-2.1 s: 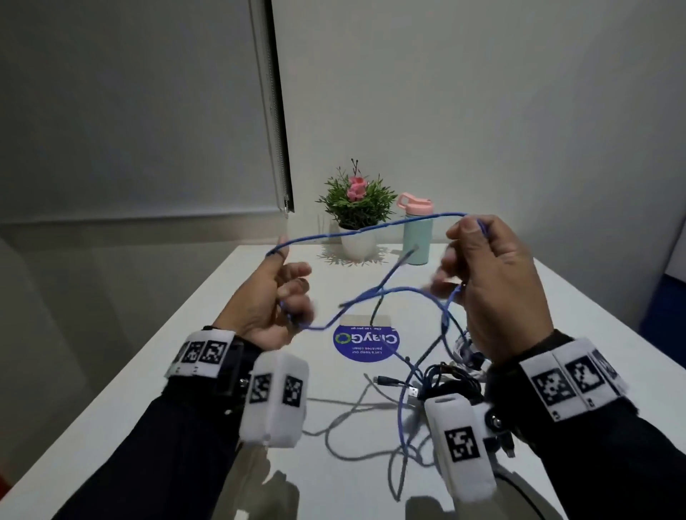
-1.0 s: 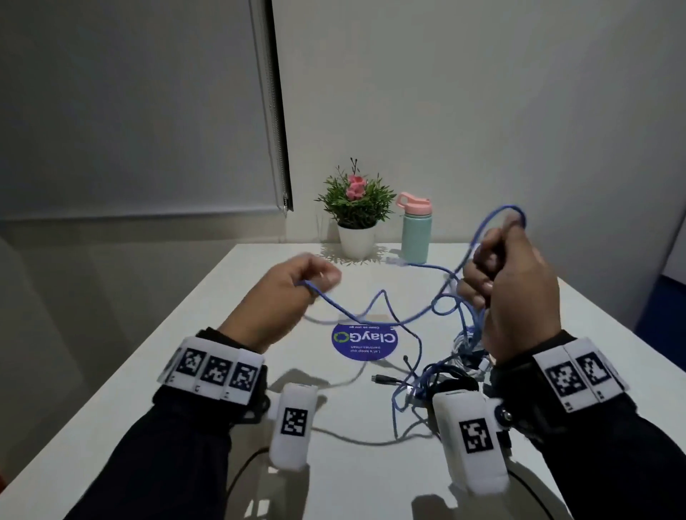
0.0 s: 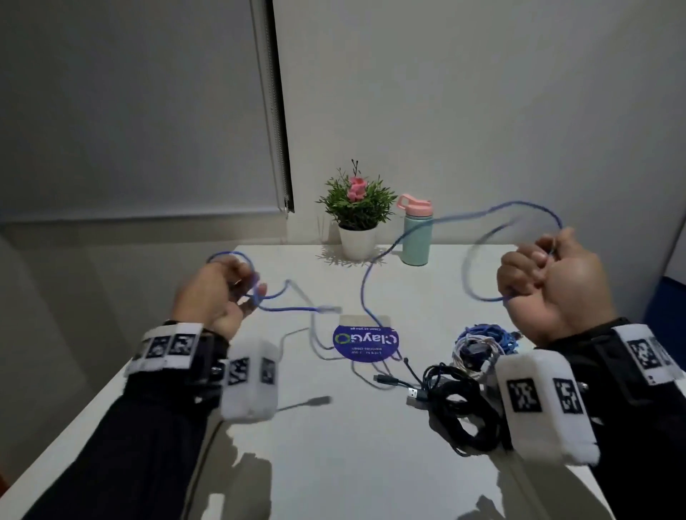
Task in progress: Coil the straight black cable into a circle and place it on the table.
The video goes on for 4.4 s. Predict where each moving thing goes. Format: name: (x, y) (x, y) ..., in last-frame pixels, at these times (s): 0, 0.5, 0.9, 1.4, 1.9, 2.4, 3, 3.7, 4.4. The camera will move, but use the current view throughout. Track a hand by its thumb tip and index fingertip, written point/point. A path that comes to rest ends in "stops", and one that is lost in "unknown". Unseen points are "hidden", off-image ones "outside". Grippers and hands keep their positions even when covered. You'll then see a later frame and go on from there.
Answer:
blue network cable: (367, 281) (332, 346) (337, 331) (393, 367) (399, 356) (405, 358) (371, 365) (377, 303) (301, 282)
left hand: (240, 275)/(239, 268) (317, 284)/(319, 284) unknown
right hand: (558, 228)/(551, 243) (428, 278)/(435, 261) (336, 346)/(332, 323) (404, 268)/(398, 290) (407, 263)/(403, 286) (417, 252)/(419, 269) (385, 293)/(392, 307) (377, 295)/(375, 311) (330, 354)/(340, 361)

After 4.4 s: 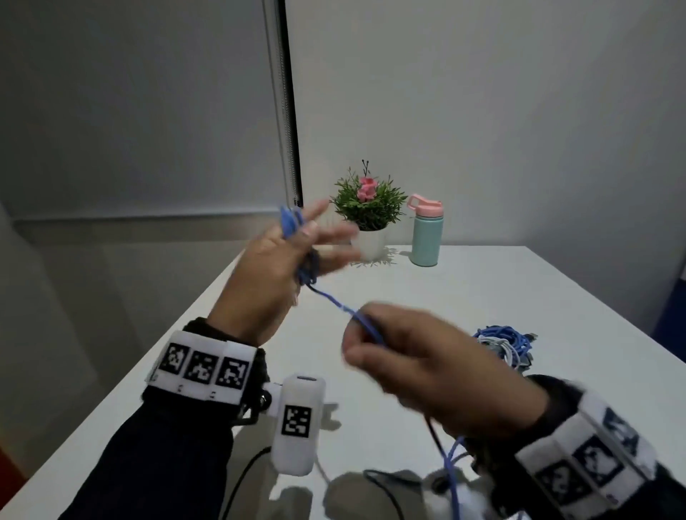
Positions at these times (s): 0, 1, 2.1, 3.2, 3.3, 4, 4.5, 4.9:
blue network cable: (316, 281) (313, 251) (374, 290) (389, 325) (376, 334) (369, 377) (401, 405) (395, 412)
left hand: (309, 224)/(329, 207) (326, 243)/(343, 264) (399, 292)/(403, 326) (398, 262)/(367, 325) (400, 261)/(368, 320) (350, 333)/(355, 364) (390, 351)/(385, 393) (388, 369)/(381, 390)
right hand: (346, 353)/(356, 361) (404, 277)/(405, 317) (430, 264)/(430, 284) (409, 282)/(379, 313) (405, 280)/(387, 314) (374, 335)/(386, 341) (392, 389)/(381, 392) (400, 403)/(388, 406)

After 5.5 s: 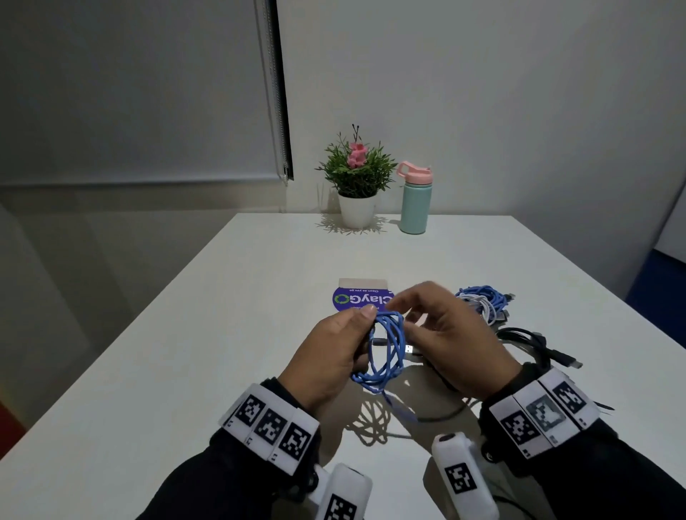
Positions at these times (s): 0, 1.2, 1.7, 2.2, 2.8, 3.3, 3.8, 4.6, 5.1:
blue network cable: (382, 352) (351, 331) (344, 330) (373, 353) (389, 332) (409, 397) (401, 372) (389, 340) (376, 335)
left hand: (368, 305)/(381, 332) (342, 291)/(350, 311) (329, 291)/(337, 311) (362, 309)/(361, 332) (378, 302)/(390, 313) (387, 378)/(412, 376) (402, 343)/(392, 357) (380, 308)/(387, 318) (363, 299)/(366, 324)
right hand: (391, 324)/(390, 316) (410, 294)/(401, 317) (431, 284)/(413, 279) (379, 349)/(376, 302) (408, 282)/(402, 331) (381, 348)/(416, 375) (416, 300)/(413, 307) (406, 310)/(394, 304) (388, 340)/(379, 333)

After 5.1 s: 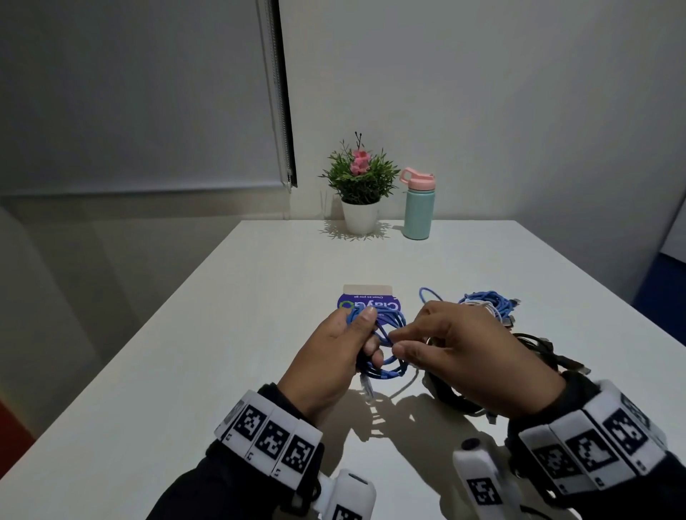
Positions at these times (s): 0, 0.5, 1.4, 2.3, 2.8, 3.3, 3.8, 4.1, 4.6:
blue network cable: (383, 343) (379, 329) (389, 355) (364, 330) (375, 350) (374, 333) (366, 327) (380, 324) (379, 329)
left hand: (369, 307)/(372, 332) (366, 306)/(375, 322) (374, 346)/(377, 334) (361, 315)/(376, 300) (378, 338)/(373, 340) (372, 313)/(380, 311) (355, 308)/(360, 314) (374, 316)/(385, 315) (356, 299)/(384, 310)
right hand: (395, 348)/(386, 341) (398, 343)/(382, 325) (420, 312)/(425, 340) (413, 312)/(448, 358) (456, 275)/(444, 288) (398, 361)/(400, 378) (389, 329)/(383, 338) (379, 349)/(384, 347) (408, 314)/(404, 331)

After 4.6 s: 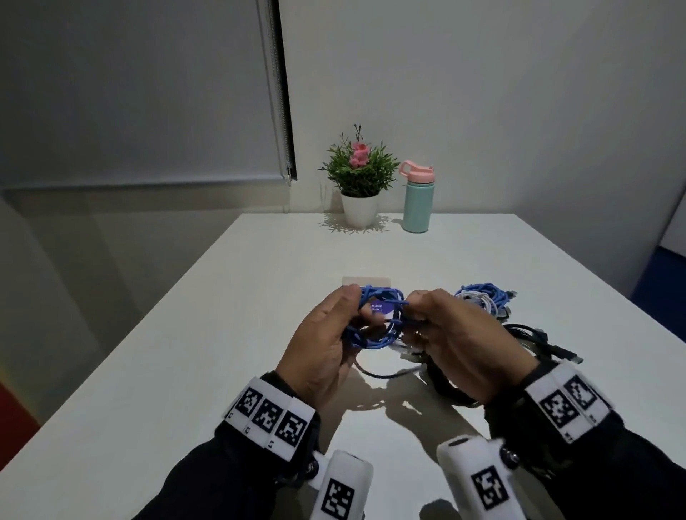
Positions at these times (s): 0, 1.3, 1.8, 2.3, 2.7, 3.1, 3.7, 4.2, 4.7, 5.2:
blue network cable: (375, 317) (378, 309) (393, 355) (397, 384) (398, 339) (374, 320) (371, 311) (378, 327) (375, 313) (390, 329)
left hand: (353, 288)/(380, 298) (347, 285)/(366, 301) (375, 372)/(396, 342) (390, 325)/(397, 371) (398, 327)/(412, 326) (364, 291)/(379, 298) (364, 287)/(378, 307) (366, 288)/(379, 316) (356, 291)/(368, 306) (369, 302)/(378, 315)
right hand: (404, 302)/(399, 319) (428, 289)/(417, 301) (400, 327)/(422, 336) (390, 327)/(406, 354) (421, 296)/(417, 306) (397, 317)/(384, 316) (381, 334)/(366, 304) (398, 317)/(404, 325) (403, 295)/(398, 303) (417, 299)/(400, 310)

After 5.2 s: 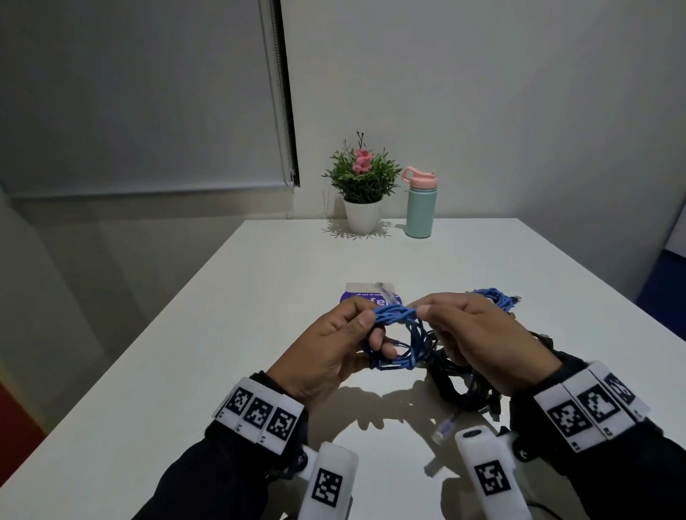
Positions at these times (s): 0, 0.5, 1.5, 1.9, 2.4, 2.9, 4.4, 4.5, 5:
blue network cable: (394, 336) (403, 379) (377, 327) (362, 321) (370, 316) (364, 323) (368, 330) (364, 328) (374, 328)
left hand: (373, 309)/(382, 322) (398, 345)/(403, 355) (365, 306)/(372, 308) (359, 304)/(359, 305) (374, 300)/(377, 301) (355, 294)/(363, 303) (365, 308)/(377, 312) (359, 308)/(370, 312) (380, 321)/(392, 314)
right hand: (421, 305)/(404, 317) (404, 328)/(407, 354) (403, 322)/(395, 329) (387, 337)/(372, 321) (379, 345)/(389, 348) (411, 295)/(398, 310) (413, 301)/(410, 299) (393, 315)/(390, 320) (384, 342)/(380, 332)

